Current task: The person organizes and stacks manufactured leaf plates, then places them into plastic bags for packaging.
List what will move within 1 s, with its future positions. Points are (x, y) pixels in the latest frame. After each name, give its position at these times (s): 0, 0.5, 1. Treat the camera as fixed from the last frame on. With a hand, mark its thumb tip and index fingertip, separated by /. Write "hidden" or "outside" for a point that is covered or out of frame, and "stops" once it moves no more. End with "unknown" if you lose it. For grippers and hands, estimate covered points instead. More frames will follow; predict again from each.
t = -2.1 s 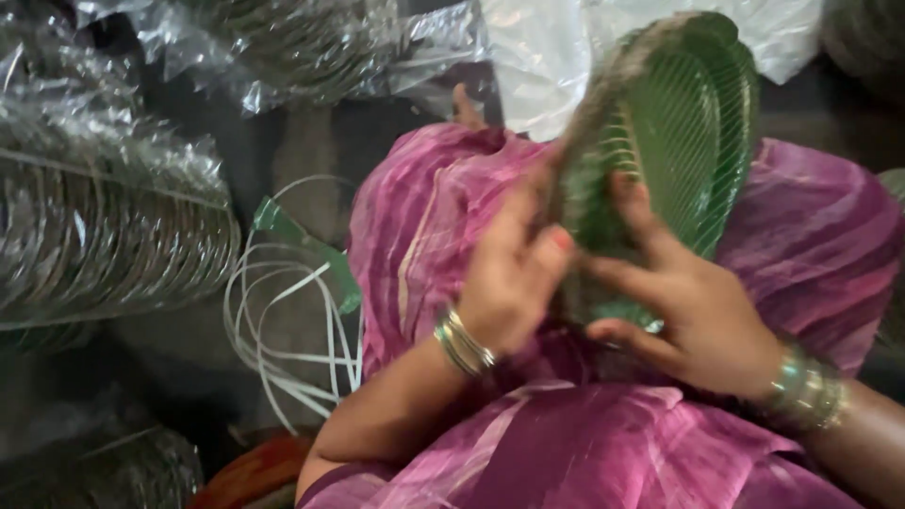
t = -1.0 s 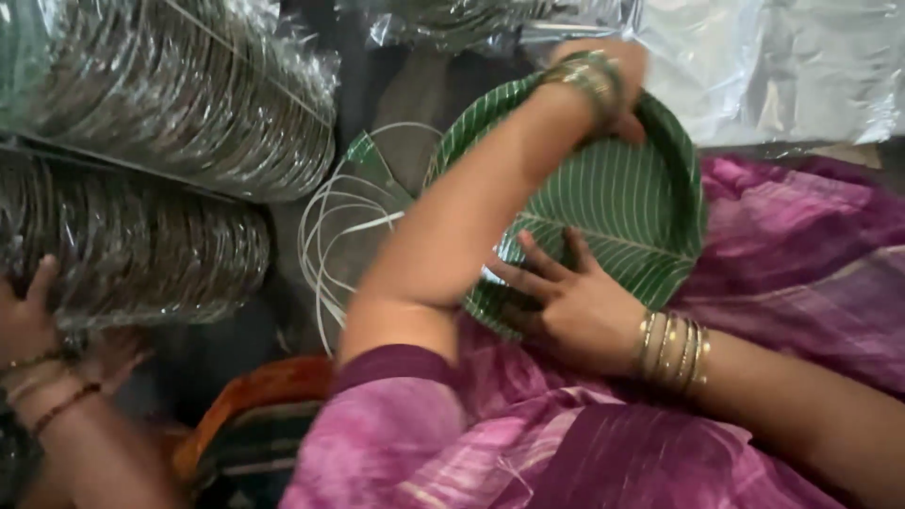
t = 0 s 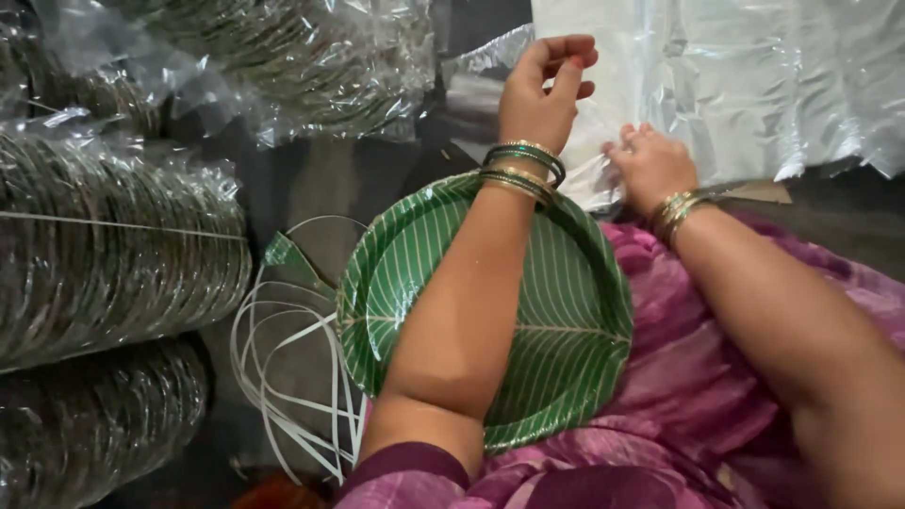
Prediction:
clear plastic bag: (756, 92) (746, 86) (775, 85)
left hand: (574, 60)/(584, 45) (594, 45)/(606, 25) (673, 102)/(671, 75)
right hand: (608, 178)/(600, 151) (651, 136)/(686, 135) (799, 77)/(760, 73)

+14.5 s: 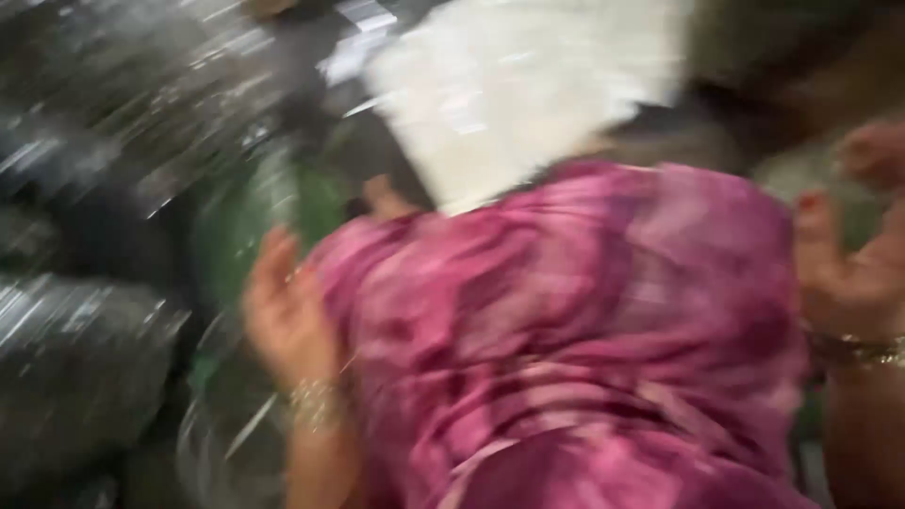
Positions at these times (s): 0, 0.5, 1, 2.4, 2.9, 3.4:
stack of green leaf plates: hidden hidden (605, 120) (488, 253) (479, 211) (532, 189)
left hand: (305, 273)/(284, 243) (337, 262)/(328, 242) (386, 299)/(398, 248) (486, 336)/(438, 261) (361, 266)/(331, 239) (458, 220)/(434, 162)

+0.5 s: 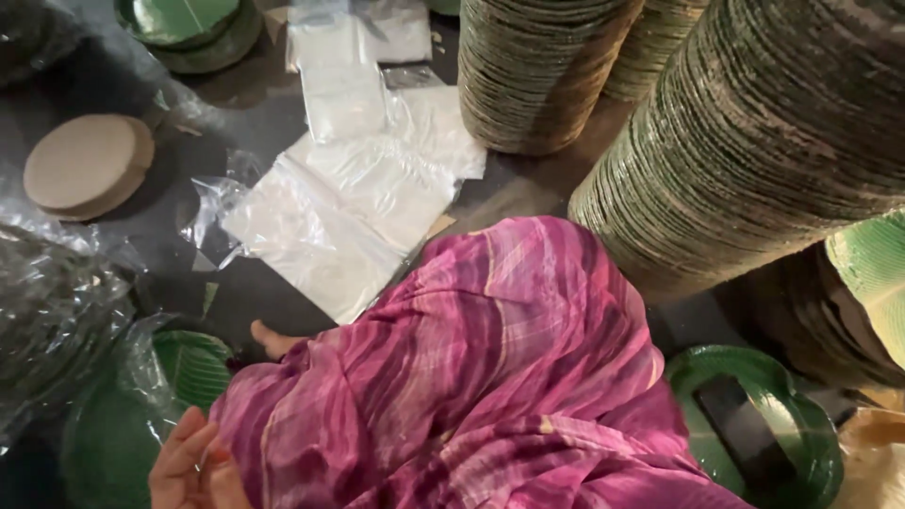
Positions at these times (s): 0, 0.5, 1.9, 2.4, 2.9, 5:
stack of green leaf plates: hidden (359, 245) (330, 383) (333, 338) (378, 295) (409, 268)
left hand: (214, 449)/(198, 432) (224, 485)/(227, 425) (345, 468)/(270, 419) (232, 445)/(193, 430) (318, 353)/(276, 311) (320, 312)/(304, 285)

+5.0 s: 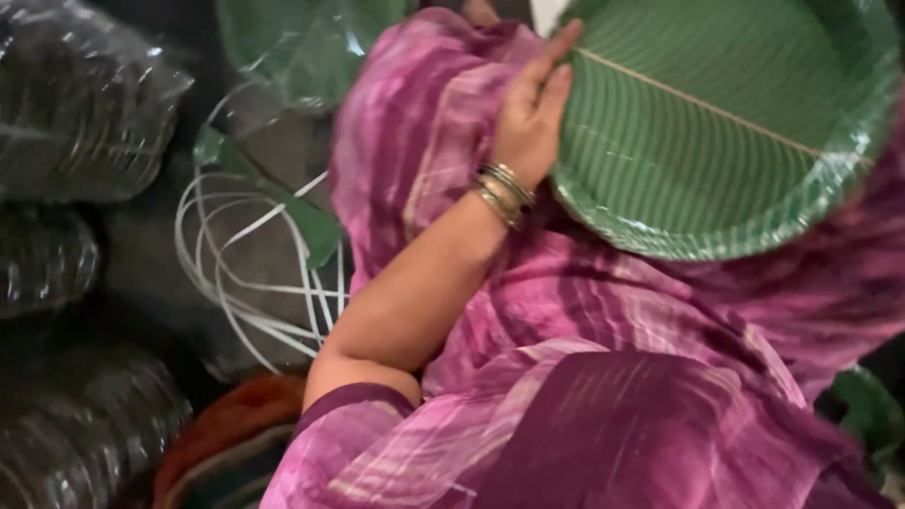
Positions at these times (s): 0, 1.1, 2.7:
stack of green leaf plates: (714, 106) (463, 185) (432, 175)
left hand: (563, 82)/(572, 34) (348, 176)/(335, 151) unknown
right hand: (822, 306)/(794, 235) (440, 278)/(373, 252) (515, 267)/(502, 253)

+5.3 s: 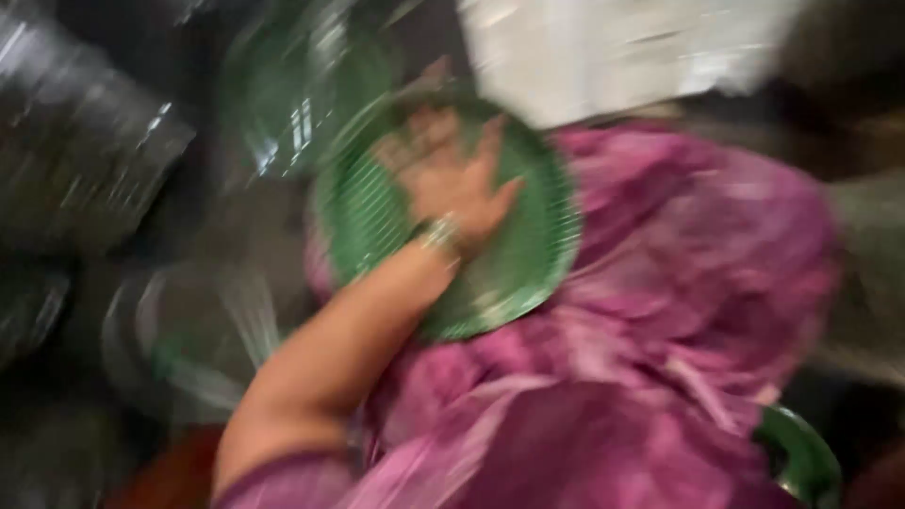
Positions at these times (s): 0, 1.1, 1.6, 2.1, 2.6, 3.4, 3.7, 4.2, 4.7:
stack of green leaf plates: (448, 212) (544, 193) (633, 216) (638, 225) (608, 216) (485, 228) (489, 240) (480, 234) (464, 242)
left hand: (522, 184)/(497, 118) (518, 212)/(509, 124) (619, 262)/(624, 161) (622, 289)/(609, 183) (590, 276)/(569, 164) (389, 179)/(379, 170) (393, 189)/(375, 170) (544, 19)/(537, 0) (447, 75)/(441, 66)

